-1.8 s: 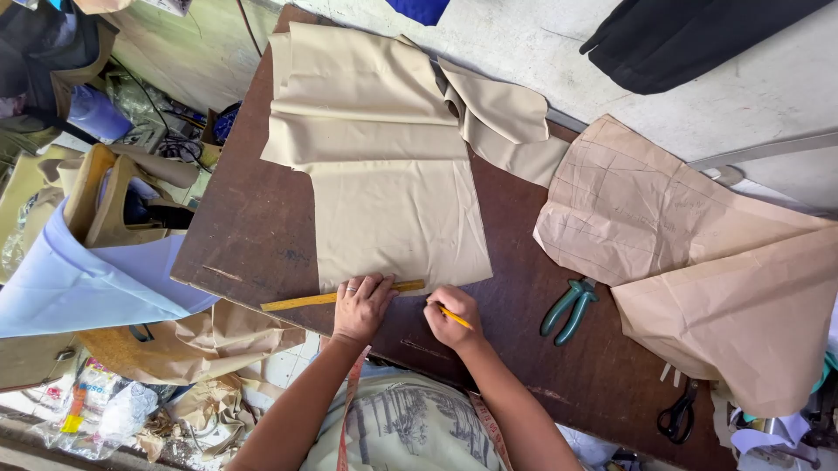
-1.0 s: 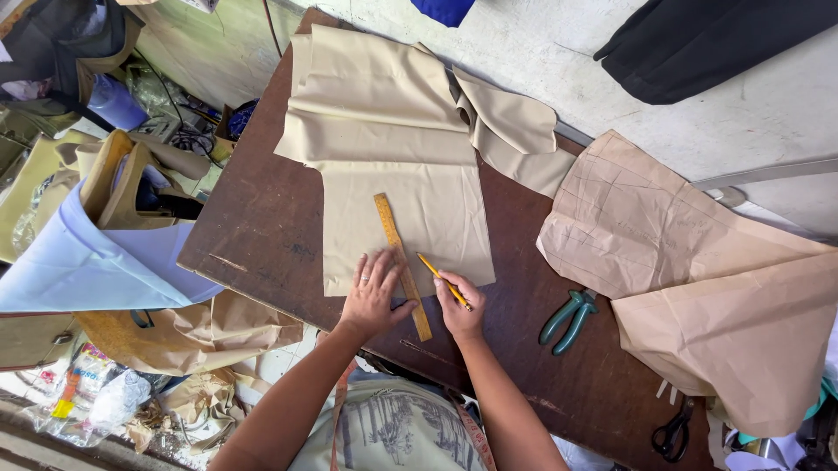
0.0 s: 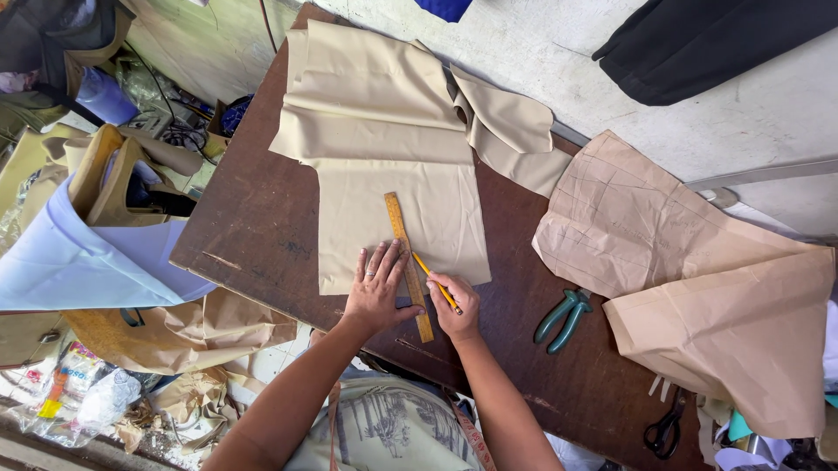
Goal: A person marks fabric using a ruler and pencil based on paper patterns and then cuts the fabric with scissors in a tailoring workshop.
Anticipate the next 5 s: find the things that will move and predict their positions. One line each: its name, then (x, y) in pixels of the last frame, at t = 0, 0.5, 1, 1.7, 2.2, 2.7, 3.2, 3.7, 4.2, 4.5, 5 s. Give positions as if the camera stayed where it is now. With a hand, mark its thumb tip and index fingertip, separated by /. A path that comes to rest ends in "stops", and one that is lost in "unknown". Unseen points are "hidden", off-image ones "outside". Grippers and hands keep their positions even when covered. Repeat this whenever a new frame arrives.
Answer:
yellow wooden ruler: (409, 267) (409, 267) (427, 274) (538, 322) stops
yellow pencil: (437, 283) (436, 289) (435, 341) (425, 313) (443, 271) (444, 270) (445, 267) (445, 268) (445, 343) (463, 325) (726, 393)
beige fabric trouser panel: (386, 161) (386, 161) (386, 161) (395, 183) (386, 183) (386, 183) (386, 183) (386, 183) (386, 183) (374, 200) (450, 278)
left hand: (426, 315)/(407, 254) (425, 314)/(406, 253) (410, 288)/(414, 258) (388, 324)/(387, 315) (422, 280)/(427, 220) (421, 280)/(428, 217) (422, 277)/(428, 215) (422, 276)/(428, 214) (316, 217)/(344, 185) (298, 254)/(317, 209) (271, 168)/(278, 164)
right hand: (429, 282)/(428, 274) (428, 287)/(428, 278) (421, 351)/(424, 340) (398, 340)/(415, 313) (429, 263)/(427, 258) (431, 260)/(426, 258) (434, 253)/(429, 252) (435, 252)/(430, 250) (420, 352)/(428, 334) (451, 316)/(451, 311) (694, 350)/(678, 347)

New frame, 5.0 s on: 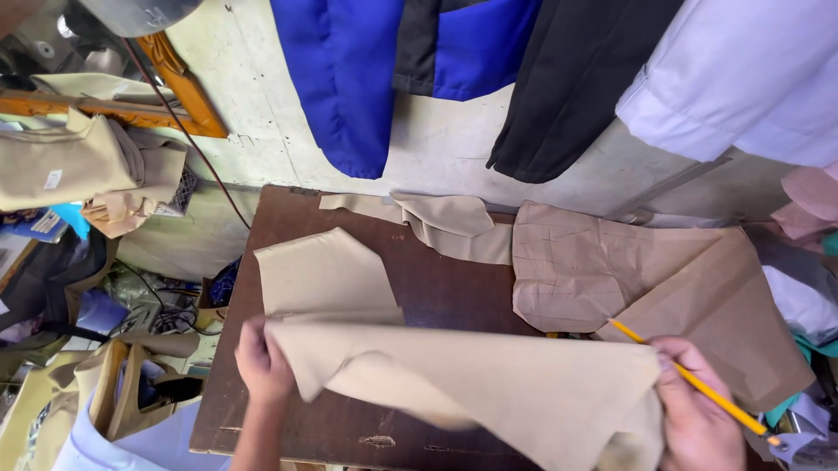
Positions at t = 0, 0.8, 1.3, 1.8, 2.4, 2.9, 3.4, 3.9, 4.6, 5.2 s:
yellow pencil: (691, 381) (571, 373) (457, 354) (509, 359) (490, 345) (496, 337) (538, 336) (549, 348) (540, 353) (429, 338)
beige fabric trouser panel: (445, 366) (464, 319) (375, 341) (418, 348) (427, 355) (421, 353) (426, 354) (440, 349) (436, 347) (377, 337)
left hand: (272, 326)/(276, 321) (308, 341)/(278, 355) unknown
right hand: (652, 354)/(641, 356) (547, 368)/(563, 357) (438, 372)/(452, 345) (498, 350)/(494, 339) (473, 355)/(481, 330) (476, 352)/(483, 331) (524, 338)/(530, 324) (524, 351)/(535, 333) (497, 348)/(507, 322) (409, 341)/(420, 318)

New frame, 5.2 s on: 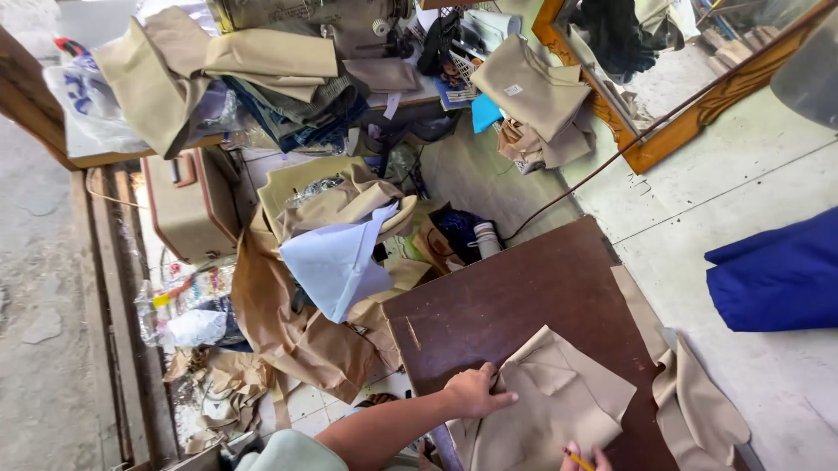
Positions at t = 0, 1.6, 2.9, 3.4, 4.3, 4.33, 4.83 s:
yellow pencil: (581, 461) outside outside outside (536, 430) (537, 430) (564, 360)
beige fabric trouser panel: (550, 406) hidden hidden hidden (252, 109) stops
large beige fabric piece: (343, 207) (343, 207) (343, 207) (343, 207) (343, 207) (343, 202) (382, 191)
right hand: (564, 439)/(590, 437) outside outside outside/(552, 465) (517, 417)/(530, 409) (516, 417)/(530, 408) (557, 349)/(546, 341)

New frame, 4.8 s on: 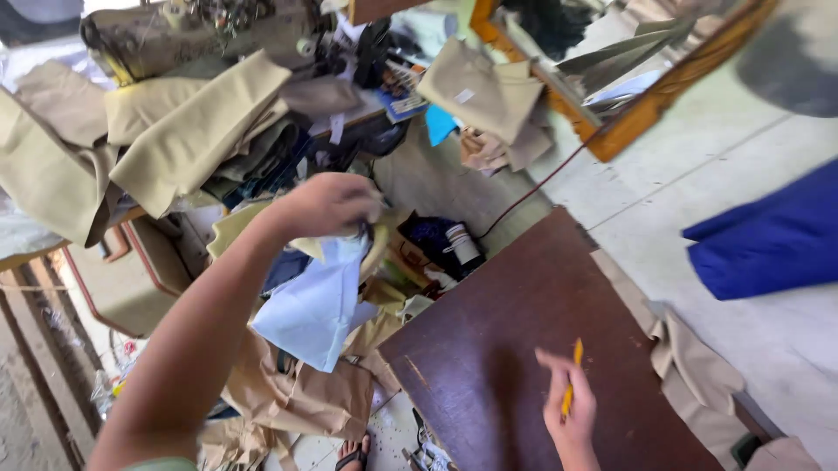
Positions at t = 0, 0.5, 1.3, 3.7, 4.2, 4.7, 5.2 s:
yellow pencil: (571, 379) outside outside (264, 110) (593, 204) outside outside
beige fabric trouser panel: (203, 133) hidden hidden hidden (168, 115) hidden hidden
large beige fabric piece: (343, 238) (574, 315) (708, 377) hidden (644, 352) stops
beige fabric trouser panel: (147, 105) hidden hidden (188, 121) (470, 187) (611, 444) (597, 445)
left hand: (369, 206)/(366, 215) outside (539, 375)/(605, 369) unknown
right hand: (561, 371)/(548, 362) (744, 461)/(726, 428) outside (260, 118)/(259, 113) (563, 173)/(559, 165) outside outside

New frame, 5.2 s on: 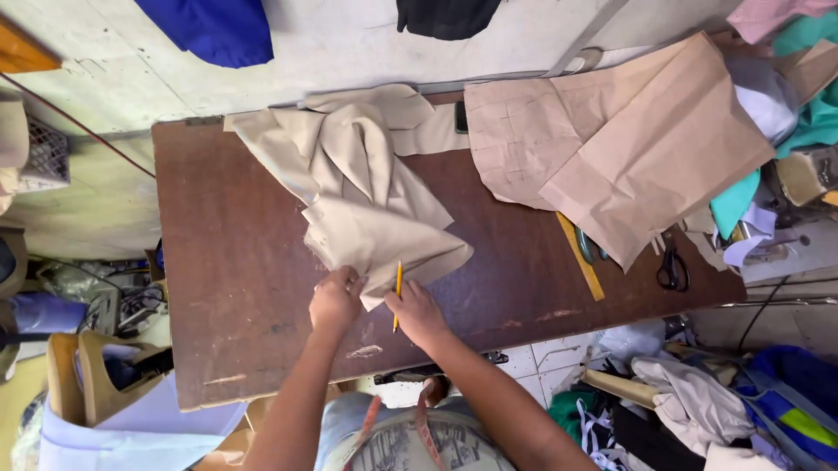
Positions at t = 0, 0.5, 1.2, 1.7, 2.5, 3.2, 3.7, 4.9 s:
yellow wooden ruler: (579, 255) (579, 255) (579, 255) (579, 255) (579, 255) (579, 255) (579, 255) (519, 299)
yellow pencil: (397, 296) (553, 268) (568, 305) (573, 295) (572, 284) (568, 286) (566, 286) (520, 373)
beige fabric trouser panel: (382, 242) (407, 243) (414, 248) (420, 256) (415, 253) (413, 254) stops
left hand: (365, 281)/(356, 281) (340, 132)/(341, 136) (403, 309)/(393, 274) (451, 329)/(455, 305) (449, 318)/(456, 309) (444, 320)/(456, 299) (444, 320)/(457, 300) (491, 323)/(495, 287)
right hand: (387, 302)/(390, 297) (534, 255)/(532, 253) (545, 296)/(552, 291) (548, 286)/(556, 285) (544, 283)/(551, 278) (542, 287)/(548, 278) (541, 287)/(546, 279) (488, 373)/(498, 356)

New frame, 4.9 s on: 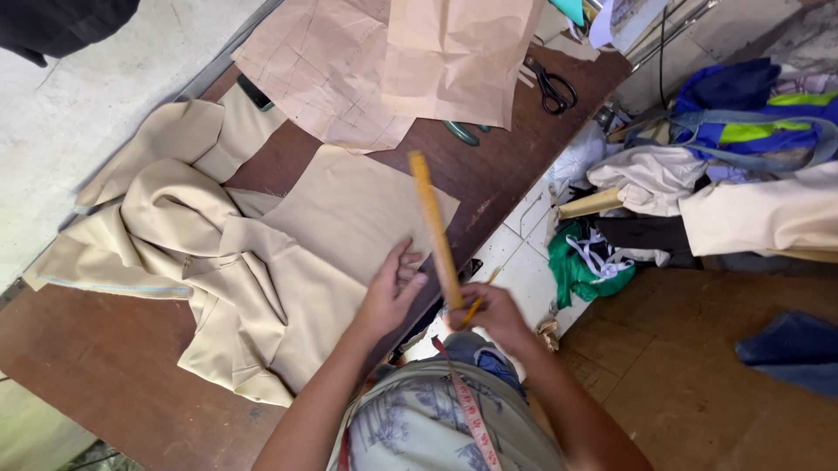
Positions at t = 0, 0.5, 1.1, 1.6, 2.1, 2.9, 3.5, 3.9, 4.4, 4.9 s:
yellow wooden ruler: (436, 235) (408, 227) (401, 277) (379, 257) (387, 264) (376, 263) (398, 252) (416, 243) stops
yellow pencil: (479, 298) (481, 330) (426, 311) (468, 210) (445, 194) (467, 186) (494, 275) (486, 278) (461, 276) (462, 273)
left hand: (425, 277)/(408, 240) (405, 258)/(407, 221) (408, 264)/(386, 219) (391, 241)/(401, 235) (424, 249)/(408, 236) (379, 253)/(393, 223) (397, 276)/(407, 221) (417, 272)/(425, 212) (414, 272)/(426, 209) (410, 274)/(424, 211)
right hand: (451, 320)/(453, 297) (475, 319)/(458, 310) (409, 312)/(404, 296) (449, 213)/(455, 201) (432, 203)/(443, 203) (443, 190)/(455, 182) (502, 286)/(505, 284) (494, 291)/(496, 283) (473, 287)/(467, 277) (475, 286)/(470, 275)

